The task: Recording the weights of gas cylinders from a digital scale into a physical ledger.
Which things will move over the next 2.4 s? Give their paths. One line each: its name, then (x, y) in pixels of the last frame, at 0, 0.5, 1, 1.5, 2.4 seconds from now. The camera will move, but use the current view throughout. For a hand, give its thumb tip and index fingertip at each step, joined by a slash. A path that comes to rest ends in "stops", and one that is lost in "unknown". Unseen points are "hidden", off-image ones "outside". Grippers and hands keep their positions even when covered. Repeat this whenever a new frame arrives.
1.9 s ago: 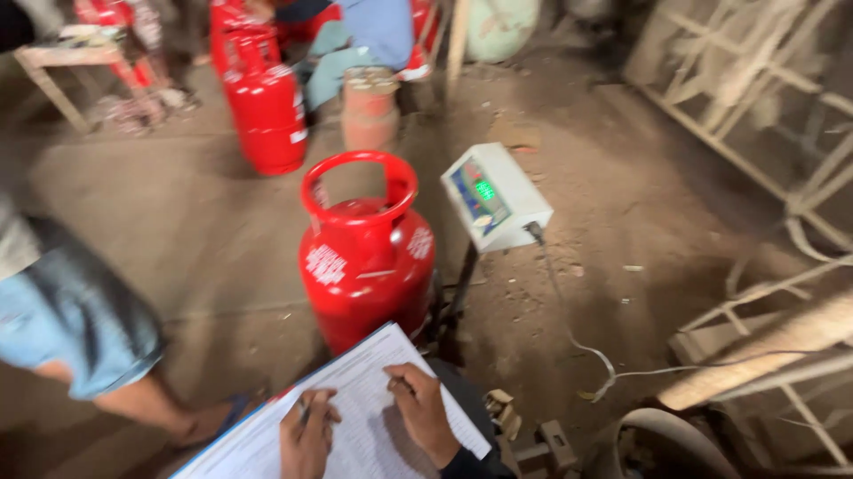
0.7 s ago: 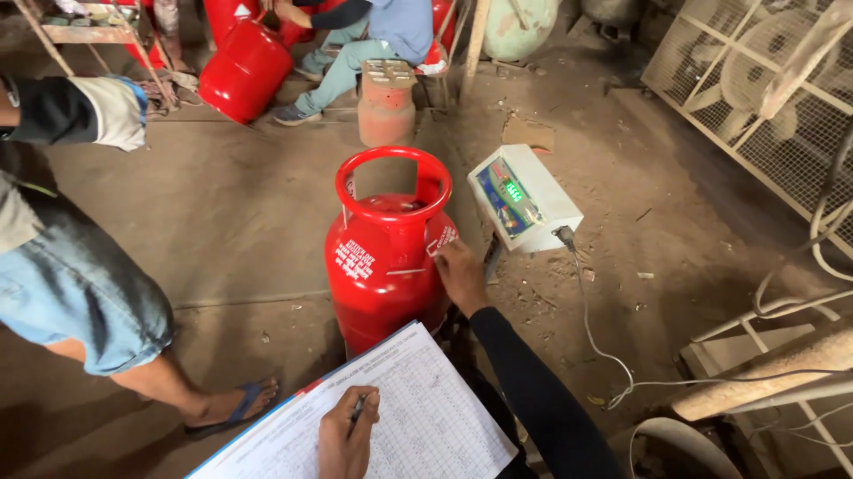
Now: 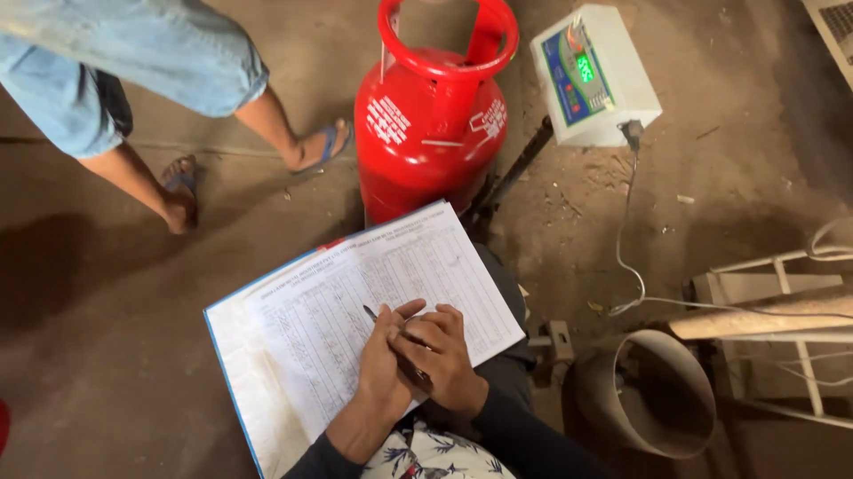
black pen: (391, 335) (471, 284) (478, 290) (477, 288) (485, 287)
left hand: (382, 308)/(422, 303) (398, 284)/(398, 281) stops
right hand: (402, 350)/(393, 329) (461, 278)/(462, 274) (463, 280)/(465, 286) (462, 278)/(464, 284) (473, 280)/(471, 282)

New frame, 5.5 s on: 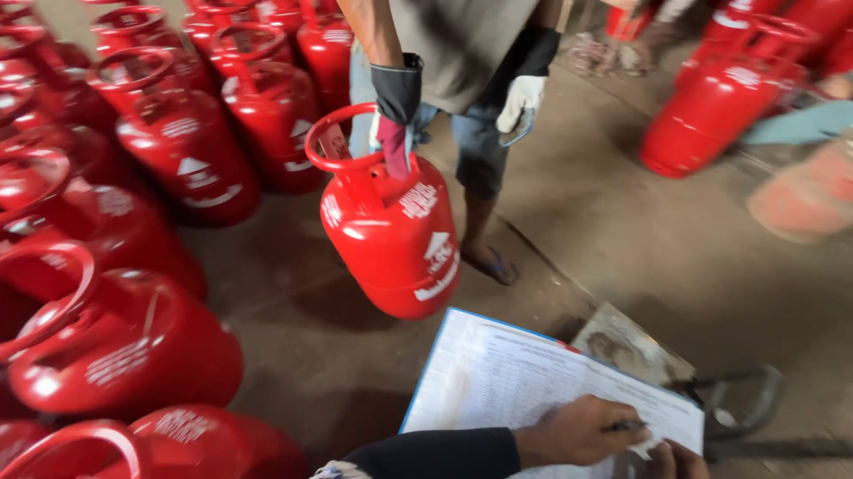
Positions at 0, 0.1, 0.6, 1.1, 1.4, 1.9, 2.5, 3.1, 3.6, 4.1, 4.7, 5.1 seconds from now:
black pen: (622, 426) (620, 423) hidden hidden hidden hidden (535, 402) (549, 429) (567, 426) (552, 445) (600, 436) (602, 440)
open blue-edged ledger: (546, 406) (541, 417) (552, 443) (559, 445) (566, 443) (564, 449) (579, 440) (570, 438) (559, 427) (547, 438) (541, 437) (541, 430)
red gas cylinder: (391, 226) (391, 226) (391, 226) (697, 338) (695, 339) (700, 335) (690, 321) (690, 321) (690, 321) (690, 321) (690, 321) hidden
left hand: (645, 438)/(637, 436) (641, 433)/(621, 437) (629, 280)/(626, 267) (733, 300)/(732, 280) (726, 305)/(723, 280) (727, 294)/(737, 268) (562, 408)/(567, 422) (575, 435)/(571, 442) (592, 433)/(584, 444) (553, 410)/(594, 436) (559, 405)/(565, 421) (562, 406)/(565, 422)
right hand: (664, 439)/(663, 437) (659, 449)/(661, 448) (645, 451)/(644, 450) (638, 451)/(632, 455) (636, 449)/(631, 452) (635, 446)/(634, 440) (668, 462)/(669, 448) (743, 352)/(746, 350) (749, 370)/(751, 373) (558, 460)/(564, 436) (589, 417)/(589, 417) (589, 417)/(588, 427)

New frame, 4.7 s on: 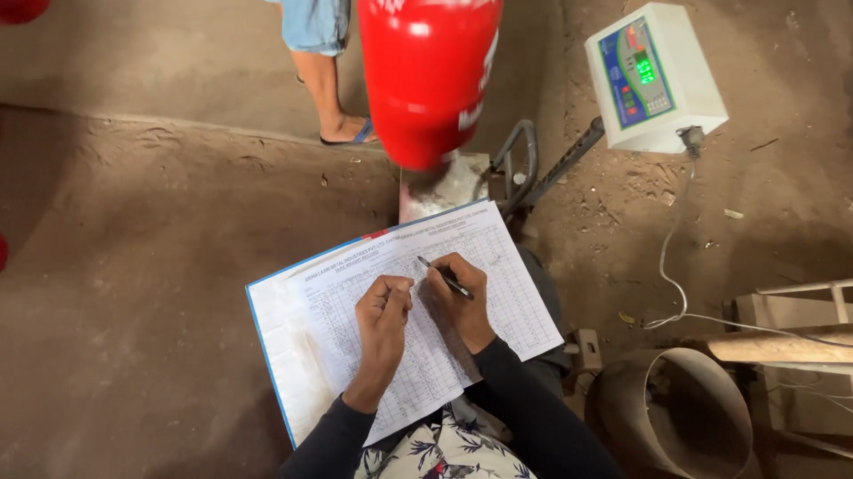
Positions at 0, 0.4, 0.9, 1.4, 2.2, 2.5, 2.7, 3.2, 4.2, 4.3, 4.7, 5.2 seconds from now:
black pen: (446, 278) (450, 279) (450, 275) (450, 277) (408, 287) (407, 253) (426, 268) (430, 272) (431, 274) (430, 275) (413, 263) hidden
open blue-edged ledger: (403, 323) (400, 315) (398, 315) (400, 317) (401, 312) (405, 307) (402, 305) (398, 299) (397, 298) (396, 298) (394, 297) (410, 294)
red gas cylinder: hidden hidden hidden hidden hidden hidden hidden hidden outside outside outside (462, 129)
left hand: (402, 283)/(414, 291) (405, 281)/(415, 291) (405, 282)/(415, 290) (405, 281)/(416, 290) (417, 259)/(431, 253) (426, 251)/(437, 252) (445, 261)/(447, 270) (452, 267)/(451, 272) (452, 273)/(451, 274) (453, 273)/(451, 273) (435, 255)/(443, 266) (412, 79)/(395, 39)
right hand: (430, 270)/(431, 270) (432, 269)/(435, 277) (433, 264)/(435, 277) (436, 264)/(437, 273) (423, 290)/(429, 265) (464, 239)/(463, 240) (457, 248)/(456, 248) (454, 247)/(453, 251) stops

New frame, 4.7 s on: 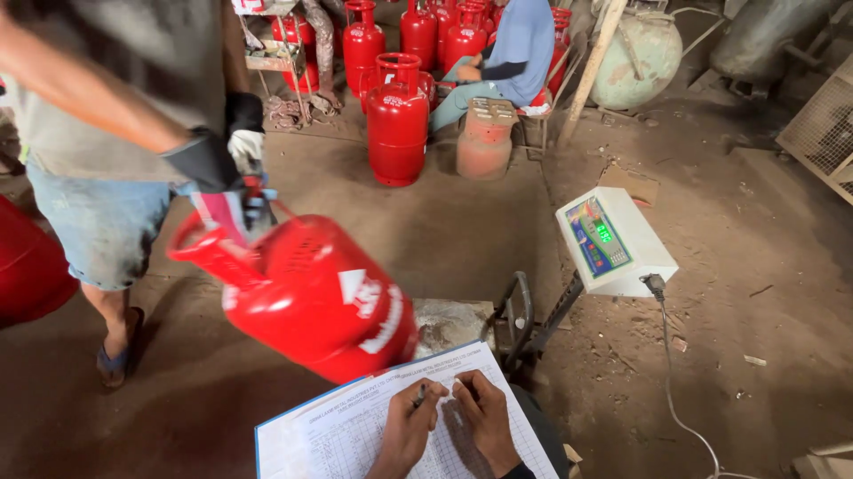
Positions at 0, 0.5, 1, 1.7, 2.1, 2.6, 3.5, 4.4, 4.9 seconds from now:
black pen: (418, 398) hidden hidden hidden (382, 323) (395, 416) (417, 416) (412, 456) outside
white chalk piece: (457, 383) hidden hidden hidden hidden (486, 374) (489, 261) hidden hidden
open blue-edged ledger: (400, 434) (416, 431) (420, 434) (412, 459) (404, 458) (432, 432) (422, 431) (391, 452) (396, 451)
red gas cylinder: (317, 299) (440, 280) (459, 282) (456, 287) (445, 275) stops
left hand: (439, 389)/(447, 400) (409, 242)/(396, 216) (459, 250)/(455, 234) (456, 245)/(452, 230) (396, 305)/(407, 322) (413, 406)/(421, 409) (435, 408)/(436, 416) (394, 423)/(431, 422) outside/(296, 463)
right hand: (455, 382)/(455, 389) (459, 384)/(456, 391) (457, 387)/(459, 394) (452, 391)/(450, 392) (452, 390)/(449, 382) (483, 377)/(476, 366) (491, 274)/(493, 273) (420, 473)/(409, 454) outside

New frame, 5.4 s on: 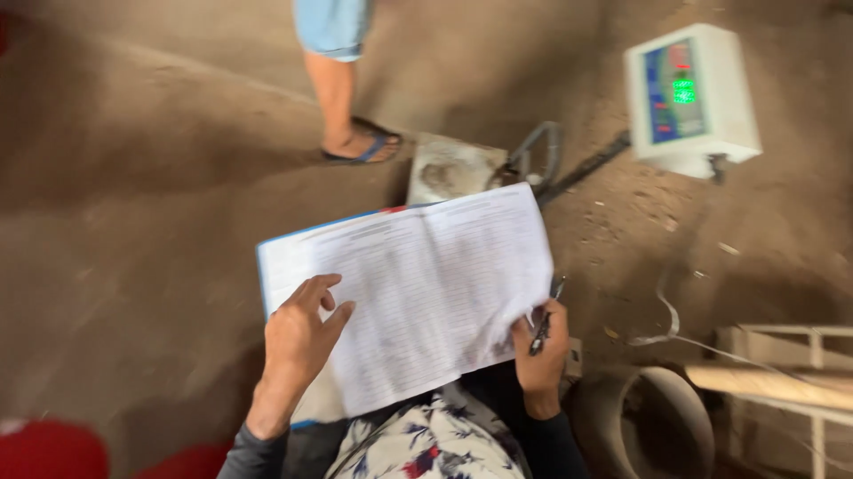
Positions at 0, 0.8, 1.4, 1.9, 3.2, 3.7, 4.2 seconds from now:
black pen: (545, 317) (540, 262) (545, 265) (546, 264) (456, 262) (477, 264) (466, 255)
open blue-edged ledger: (413, 299) (402, 301) (403, 299) (402, 298) (424, 301) (428, 286) (424, 299)
left hand: (349, 308)/(336, 281) (486, 322)/(485, 284) (490, 322)/(487, 285) (490, 322)/(487, 283) (471, 248)/(481, 249) (496, 263)/(493, 265) (486, 252)/(490, 264)
right hand: (517, 316)/(532, 299) (528, 252)/(531, 251) (534, 252)/(533, 258) (536, 252)/(534, 258) (470, 280)/(483, 255) (518, 239)/(515, 240) (510, 242)/(508, 240)

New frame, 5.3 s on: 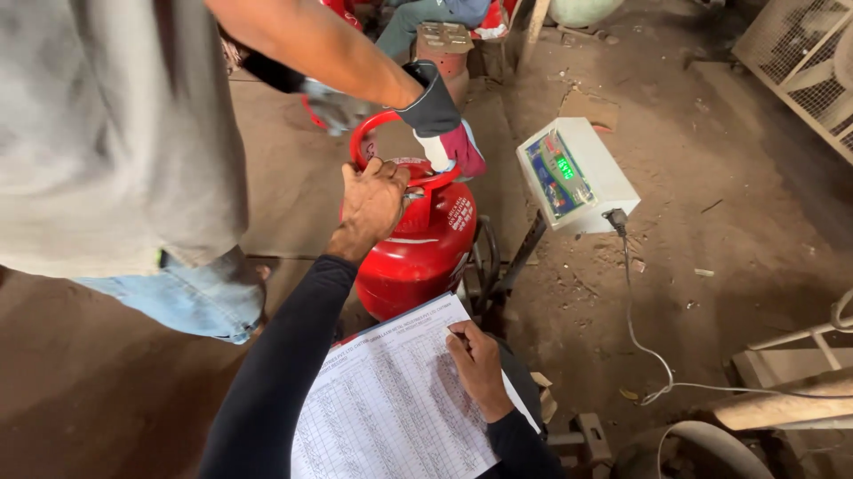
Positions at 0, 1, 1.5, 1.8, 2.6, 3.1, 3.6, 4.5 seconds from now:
black pen: hidden (369, 371) (390, 381) (393, 381) (374, 367) (477, 421) (488, 426) (441, 402)
white chalk piece: hidden (451, 328) (462, 256) (437, 204) (411, 283) hidden hidden hidden
open blue-edged ledger: (393, 403) (375, 394) (416, 376) (398, 381) (364, 410) (376, 428) (371, 416) (379, 413)
red gas cylinder: (413, 237) (391, 229) (391, 229) (391, 229) (391, 229) (391, 229) hidden hidden
left hand: (409, 200)/(401, 180) (387, 354)/(403, 358) (408, 365)/(409, 371) (411, 368)/(414, 369) (392, 355)/(403, 348) (413, 399)/(438, 397) (427, 433)/(407, 400) (307, 434)/(305, 417)
right hand: (449, 337)/(449, 335) (449, 334)/(446, 323) (463, 262)/(461, 254) (440, 215)/(441, 212) (413, 289)/(416, 287) (464, 421)/(468, 418) (470, 432)/(482, 399) (414, 393)/(413, 393)

